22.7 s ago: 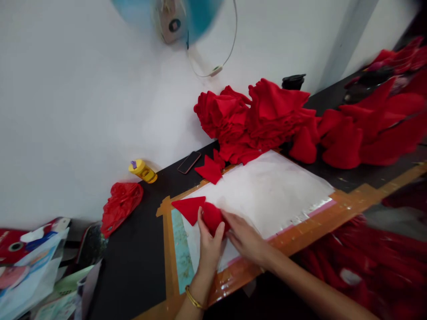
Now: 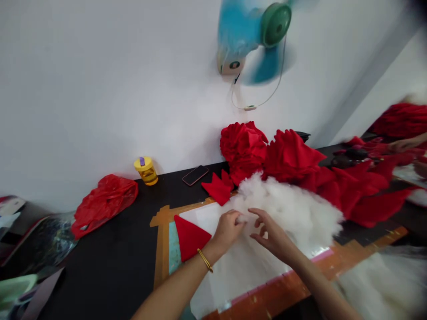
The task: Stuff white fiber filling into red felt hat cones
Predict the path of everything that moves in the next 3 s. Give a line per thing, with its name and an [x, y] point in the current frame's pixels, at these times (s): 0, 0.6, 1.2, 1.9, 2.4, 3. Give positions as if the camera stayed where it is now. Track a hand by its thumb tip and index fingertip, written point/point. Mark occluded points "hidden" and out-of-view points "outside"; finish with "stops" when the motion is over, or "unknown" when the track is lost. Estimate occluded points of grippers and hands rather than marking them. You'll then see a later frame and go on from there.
red felt hat cone: [189, 236] [189, 236] [189, 236] [194, 233] [203, 233] [223, 239]
small tuft of white fiber filling: [244, 220] [214, 228] [218, 240] [235, 241] [207, 237] hidden
left hand: [246, 222]/[250, 221] [220, 228]/[214, 231] [217, 240]/[215, 245] [199, 253]/[202, 245] [197, 230]/[202, 233] [219, 266]/[223, 264]
right hand: [252, 232]/[247, 214] [235, 245]/[223, 228] [236, 238]/[232, 228] [236, 243]/[233, 243] [211, 241]/[206, 234] [217, 246]/[213, 240]

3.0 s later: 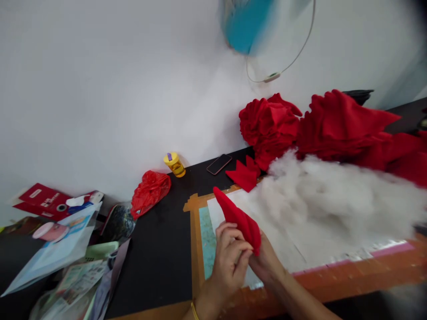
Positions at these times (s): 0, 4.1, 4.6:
red felt hat cone: [239, 220] [234, 255] [236, 248]
left hand: [243, 247]/[248, 245] [223, 226]/[236, 230] [233, 229]/[239, 230]

